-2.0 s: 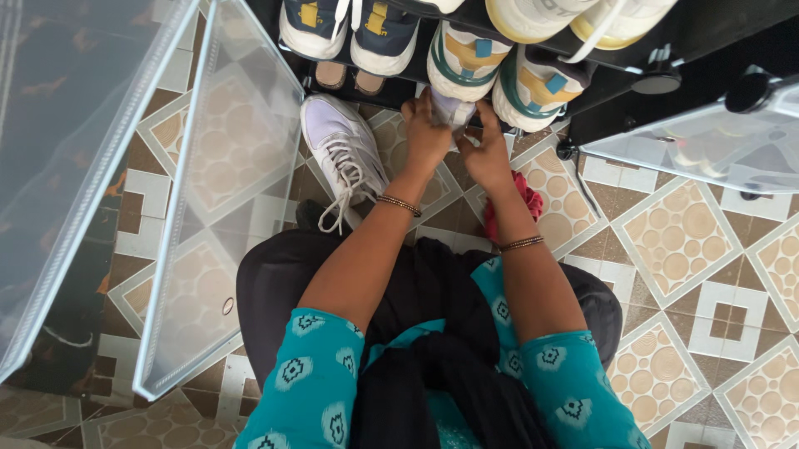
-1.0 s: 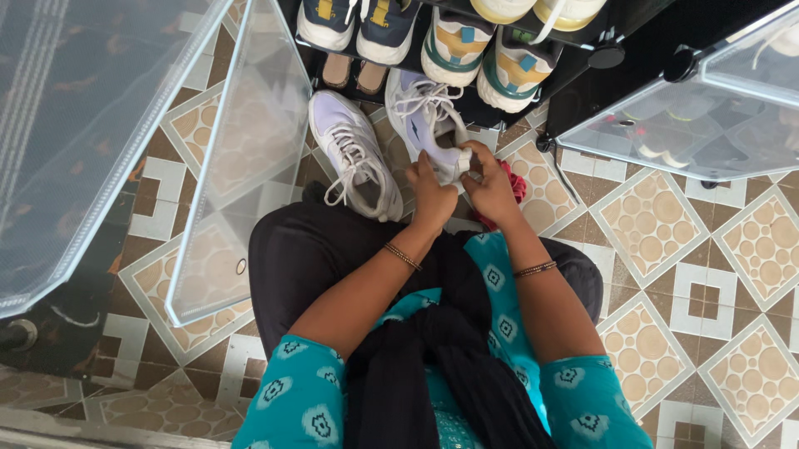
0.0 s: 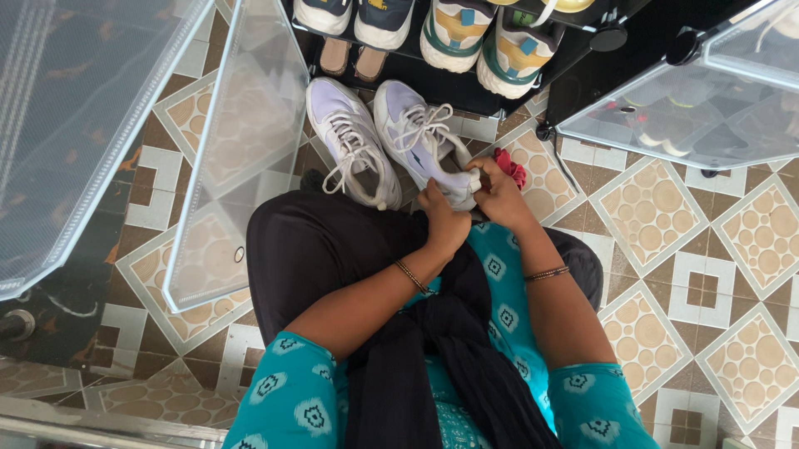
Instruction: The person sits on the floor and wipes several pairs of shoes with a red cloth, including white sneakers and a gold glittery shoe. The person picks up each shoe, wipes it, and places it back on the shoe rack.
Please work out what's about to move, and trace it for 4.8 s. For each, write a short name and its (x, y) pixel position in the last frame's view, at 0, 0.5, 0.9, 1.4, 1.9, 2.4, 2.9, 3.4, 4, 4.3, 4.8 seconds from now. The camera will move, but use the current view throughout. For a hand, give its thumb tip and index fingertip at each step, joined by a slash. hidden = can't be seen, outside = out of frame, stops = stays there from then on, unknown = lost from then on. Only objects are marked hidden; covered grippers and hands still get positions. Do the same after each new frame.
white and lavender sneaker: (423, 141) (420, 142) (422, 143) (419, 140) (420, 158) stops
left hand: (459, 212)/(431, 179) (456, 215)/(428, 188) (459, 211)/(426, 194) (446, 186)/(410, 161) (414, 126)/(397, 107) (378, 86)/(372, 69) (368, 72)/(359, 60) (370, 68)/(360, 57) (370, 65)/(366, 55) (370, 62)/(366, 54) (374, 68)/(372, 67)
right hand: (478, 198)/(467, 169) (473, 204)/(462, 180) (479, 201)/(464, 180) (475, 180)/(465, 156) (445, 147)/(439, 124) (398, 97)/(396, 72) (386, 81)/(386, 84) (379, 70)/(378, 76) (378, 61)/(379, 64) (385, 65)/(383, 68) (401, 97)/(405, 96)

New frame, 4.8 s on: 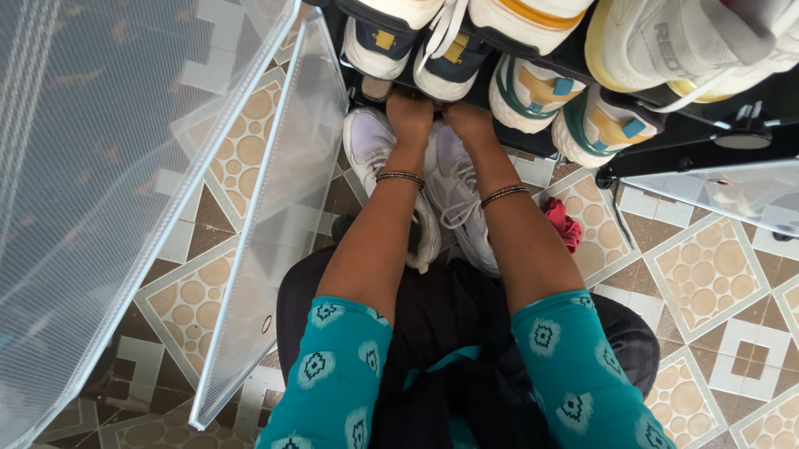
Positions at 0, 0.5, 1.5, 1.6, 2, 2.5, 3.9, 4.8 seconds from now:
gold glittery sandal: hidden (446, 103) (457, 118) (456, 121) (456, 139) (467, 168) (455, 185) (460, 186)
left hand: (426, 91)/(424, 89) (429, 105)/(427, 93) (455, 155)/(450, 148) (460, 161)/(453, 157) (472, 188)/(461, 182) (487, 224)/(475, 218) (475, 252)/(466, 236) (489, 236)/(468, 216)
right hand: (446, 115)/(449, 112) (450, 114)/(465, 111) (483, 167)/(474, 139) (483, 172)/(475, 147) (494, 200)/(482, 173) (512, 234)/(499, 207) (496, 262)/(485, 236) (494, 243)/(485, 222)

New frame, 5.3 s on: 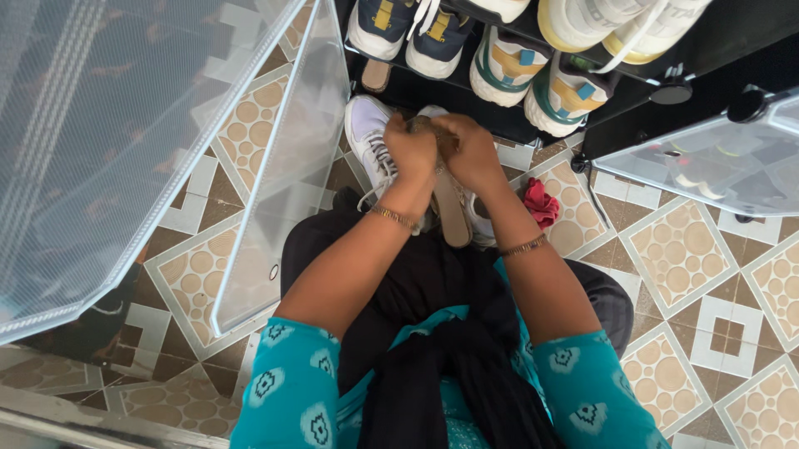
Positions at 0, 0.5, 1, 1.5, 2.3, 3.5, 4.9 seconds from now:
gold glittery sandal: (376, 75) (376, 75) (373, 82) hidden hidden (392, 91) (402, 131)
left hand: (421, 122)/(405, 113) (391, 101)/(377, 85) (374, 87)/(369, 76) (380, 84)/(375, 80) (386, 88)/(371, 85) (393, 104)/(388, 98) (407, 175)/(397, 165)
right hand: (444, 143)/(436, 120) (407, 119)/(403, 89) (391, 108)/(393, 84) (396, 109)/(393, 89) (393, 111)/(387, 101) (409, 115)/(408, 98) (431, 189)/(431, 167)

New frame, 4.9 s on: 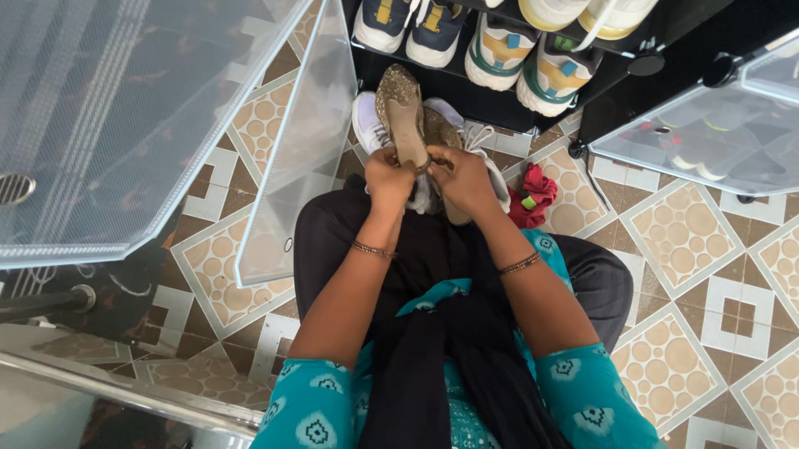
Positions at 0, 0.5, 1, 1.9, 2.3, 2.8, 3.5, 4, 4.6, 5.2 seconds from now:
gold glittery sandal: (402, 116) (413, 150) (424, 164) (426, 168) (425, 172) (422, 170) (419, 164) (415, 163) (437, 191) (439, 188)
red cloth: (532, 196) (532, 196) (532, 196) (524, 201) (521, 204) (506, 159) hidden hidden (486, 117) hidden
left hand: (409, 159)/(399, 150) (427, 201)/(411, 192) (451, 224)/(429, 207) (468, 143)/(469, 128) (475, 151)/(460, 143) (472, 155)/(459, 152) (457, 110)/(439, 84) (427, 89)/(406, 67) (429, 100)/(392, 94) (424, 94)/(396, 86)
right hand: (431, 169)/(431, 148) (448, 207)/(448, 185) (466, 225)/(463, 201) (526, 180)/(535, 166) (521, 190)/(538, 174) (497, 138)/(506, 119) (433, 105)/(433, 99) (416, 98)/(415, 92) (406, 93)/(406, 84) (432, 87)/(431, 76)

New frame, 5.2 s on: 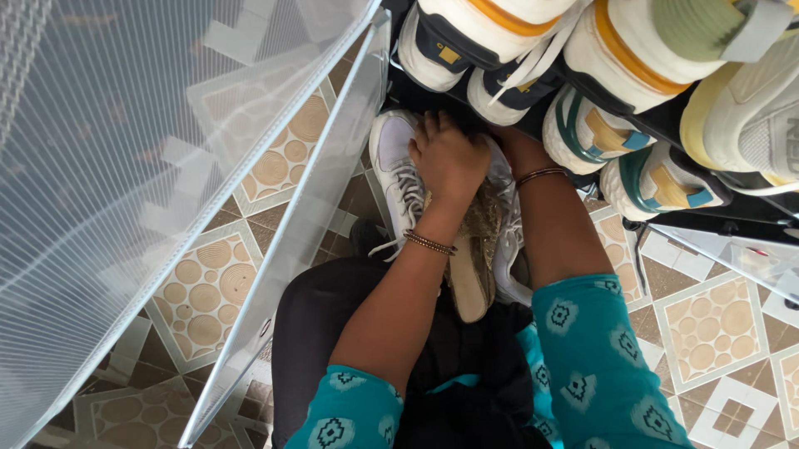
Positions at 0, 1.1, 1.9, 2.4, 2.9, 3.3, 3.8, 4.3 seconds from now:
gold glittery sandal: (466, 252) (462, 257) (463, 257) (470, 242) (466, 237) (468, 237) (472, 219) (473, 208)
red cloth: hidden (528, 193) (533, 204) (560, 224) (502, 215) (503, 204) (528, 233) (509, 248)
left hand: (475, 134)/(440, 111) (487, 156)/(480, 138) (485, 161)/(484, 154) (459, 178)/(462, 156) (450, 187)/(450, 172) (456, 195)/(465, 168) (456, 177)/(463, 157) (454, 171)/(456, 154)
right hand: (476, 98)/(479, 81) (538, 123)/(548, 103) (555, 184)/(558, 182) (573, 228)/(582, 206) (506, 235)/(503, 209) (509, 230)/(510, 200) (516, 250)/(516, 226) (502, 271)/(500, 252)

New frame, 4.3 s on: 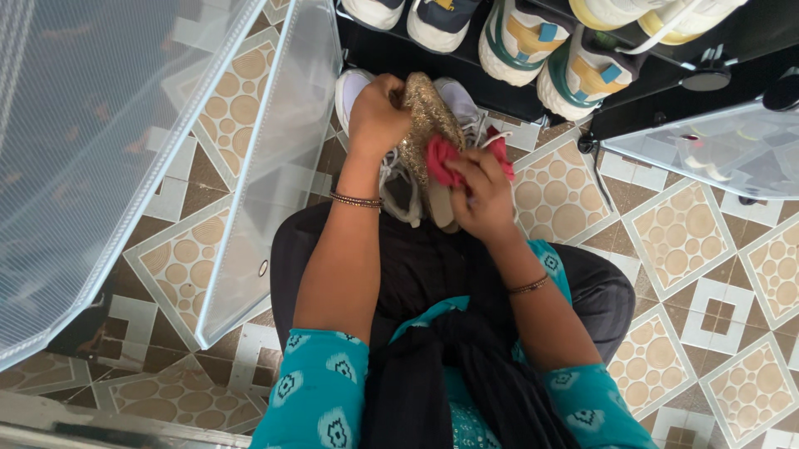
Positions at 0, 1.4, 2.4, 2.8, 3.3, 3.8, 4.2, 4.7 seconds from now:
gold glittery sandal: (428, 140) (430, 136) (430, 129) (427, 132) (415, 118) (402, 92) (394, 74) (383, 62)
red cloth: (459, 158) (480, 166) (478, 173) (495, 186) stops
left hand: (404, 106)/(403, 90) (425, 147)/(412, 107) (422, 128)/(412, 102) (407, 125)/(392, 101) (393, 104)/(380, 86) (382, 87)/(379, 71) (378, 82)/(377, 66) (370, 79)/(360, 68)
right hand: (459, 185)/(452, 163) (451, 180)/(465, 172) (462, 199)/(459, 178) (483, 210)/(499, 210) (423, 200)/(436, 155) (403, 162)/(414, 134) (394, 132)/(406, 110) (378, 96)/(391, 76)

